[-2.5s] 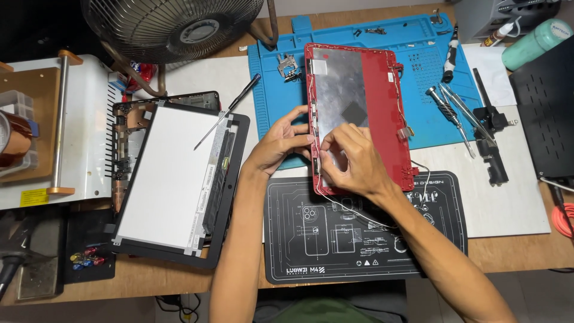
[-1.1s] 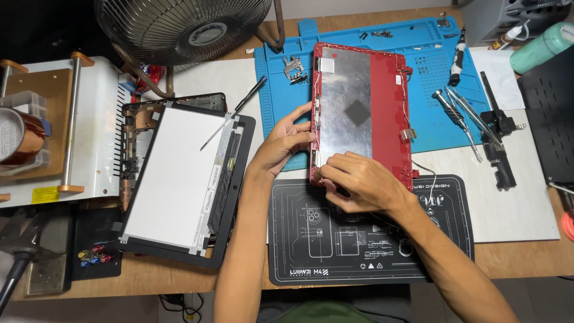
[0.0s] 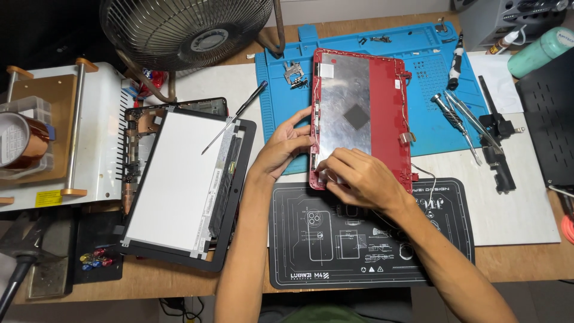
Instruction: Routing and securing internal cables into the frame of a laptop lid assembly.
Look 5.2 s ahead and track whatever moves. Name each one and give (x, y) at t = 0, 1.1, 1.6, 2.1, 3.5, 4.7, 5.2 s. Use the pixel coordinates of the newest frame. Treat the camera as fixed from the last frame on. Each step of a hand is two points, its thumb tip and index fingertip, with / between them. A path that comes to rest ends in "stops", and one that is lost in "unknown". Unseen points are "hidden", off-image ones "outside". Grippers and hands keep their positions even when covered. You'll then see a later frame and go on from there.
thin white antenna cable: (380, 217) (381, 221) (383, 222) (378, 229) (379, 223) stops
left hand: (317, 142)/(319, 106) (314, 140)/(317, 119) (311, 138)/(316, 121) (315, 138)/(318, 123) (324, 143)/(325, 121) (321, 143)/(324, 113) (314, 143)/(321, 115)
right hand: (328, 177)/(325, 171) (331, 152)/(330, 147) (326, 153)/(324, 150) (327, 152)/(321, 151) (327, 157)/(326, 154) stops

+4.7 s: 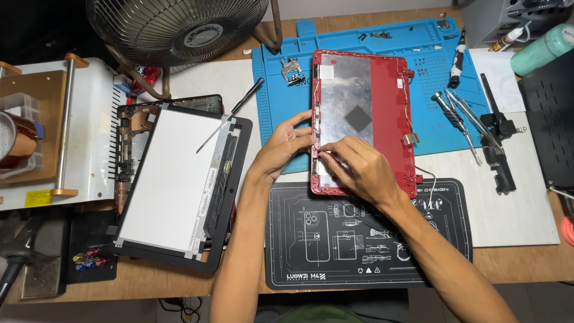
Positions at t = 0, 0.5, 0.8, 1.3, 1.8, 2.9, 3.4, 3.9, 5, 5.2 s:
red laptop lid: (362, 124) (362, 123) (362, 123) (363, 123) (364, 120) (355, 107) stops
thin white antenna cable: (378, 222) (378, 221) (379, 221) (380, 221) (380, 221) (429, 175) stops
left hand: (320, 140)/(323, 110) (313, 140)/(320, 112) (316, 143)/(321, 111) (320, 144)/(323, 113) (319, 143)/(324, 114) (310, 132)/(312, 110) (316, 135)/(317, 110) (318, 138)/(320, 114) stops

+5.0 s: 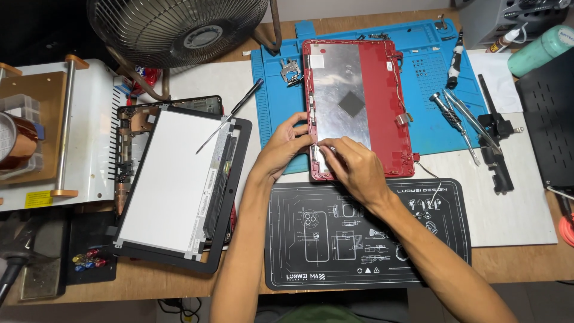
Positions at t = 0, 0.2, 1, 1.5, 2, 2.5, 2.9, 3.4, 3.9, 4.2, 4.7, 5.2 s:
thin white antenna cable: (430, 174) (431, 174) (431, 172) (430, 171) (431, 172) (431, 172) (430, 172) (430, 173) (432, 171) (438, 170) stops
right hand: (323, 150)/(320, 147) (324, 147)/(319, 145) (324, 158)/(322, 154) (323, 157)/(322, 155) (321, 156)/(320, 153) (327, 151)/(325, 151) (322, 156)/(319, 155) (322, 158)/(319, 157) (324, 166)/(332, 167) (321, 175)/(328, 170) (332, 174)/(336, 172) (344, 175)/(337, 172)

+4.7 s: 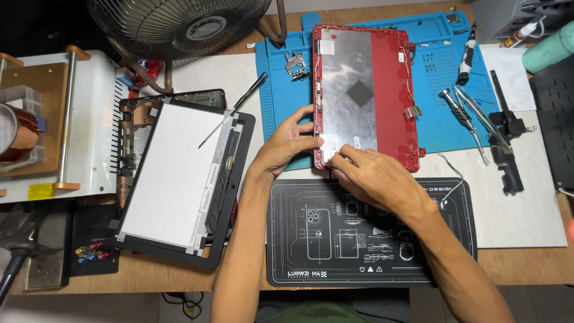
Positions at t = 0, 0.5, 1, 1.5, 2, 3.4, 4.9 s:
right hand: (337, 171)/(341, 169) (349, 172)/(342, 169) (340, 181)/(339, 166) (338, 162)/(335, 159) (337, 161)/(337, 163) (325, 167)/(323, 165) (326, 165)/(325, 166)

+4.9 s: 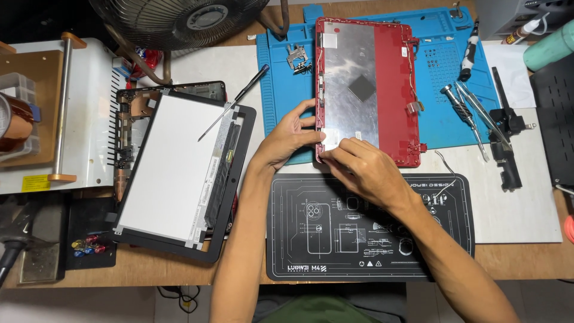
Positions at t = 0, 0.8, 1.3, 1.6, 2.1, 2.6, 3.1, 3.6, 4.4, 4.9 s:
left hand: (327, 139)/(327, 100) (327, 135)/(326, 98) (326, 135)/(326, 107) (326, 135)/(326, 108) (326, 135)/(325, 109) (325, 150)/(326, 109) (320, 144)/(325, 109) (320, 150)/(326, 108) (322, 150)/(322, 105) (316, 144)/(314, 111)
right hand: (328, 160)/(326, 161) (333, 160)/(335, 164) (331, 160)/(331, 157) (333, 158)/(331, 159) (328, 160)/(327, 159) (333, 160)/(329, 159) (334, 160)/(330, 160) (334, 160)/(332, 160) (335, 156)/(332, 157) (338, 152)/(338, 149)

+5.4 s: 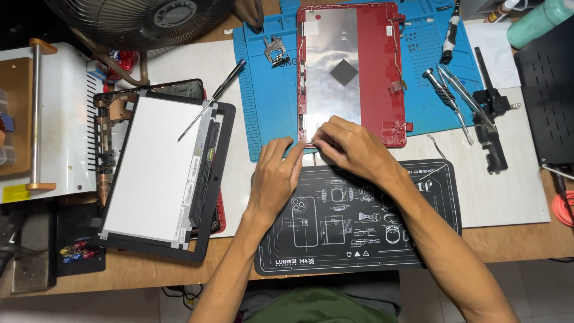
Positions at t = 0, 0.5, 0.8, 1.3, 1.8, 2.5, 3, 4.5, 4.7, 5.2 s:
thin white antenna cable: (439, 153) (439, 150) (454, 149) (452, 148) (453, 146) (455, 145) (457, 145) (433, 138) stops
left hand: (301, 154)/(304, 145) (303, 156)/(306, 146) (307, 154)/(306, 145) (310, 154)/(313, 146) (309, 155)/(318, 146) (313, 155)/(321, 147) (328, 150)/(326, 149) (330, 152)/(339, 146) stops
right hand: (318, 145)/(320, 141) (317, 148)/(318, 146) (325, 147)/(326, 145) (330, 146)/(331, 142) (332, 144)/(332, 140) (344, 148)/(342, 148) (346, 143)/(346, 145) (356, 141)/(356, 138) stops

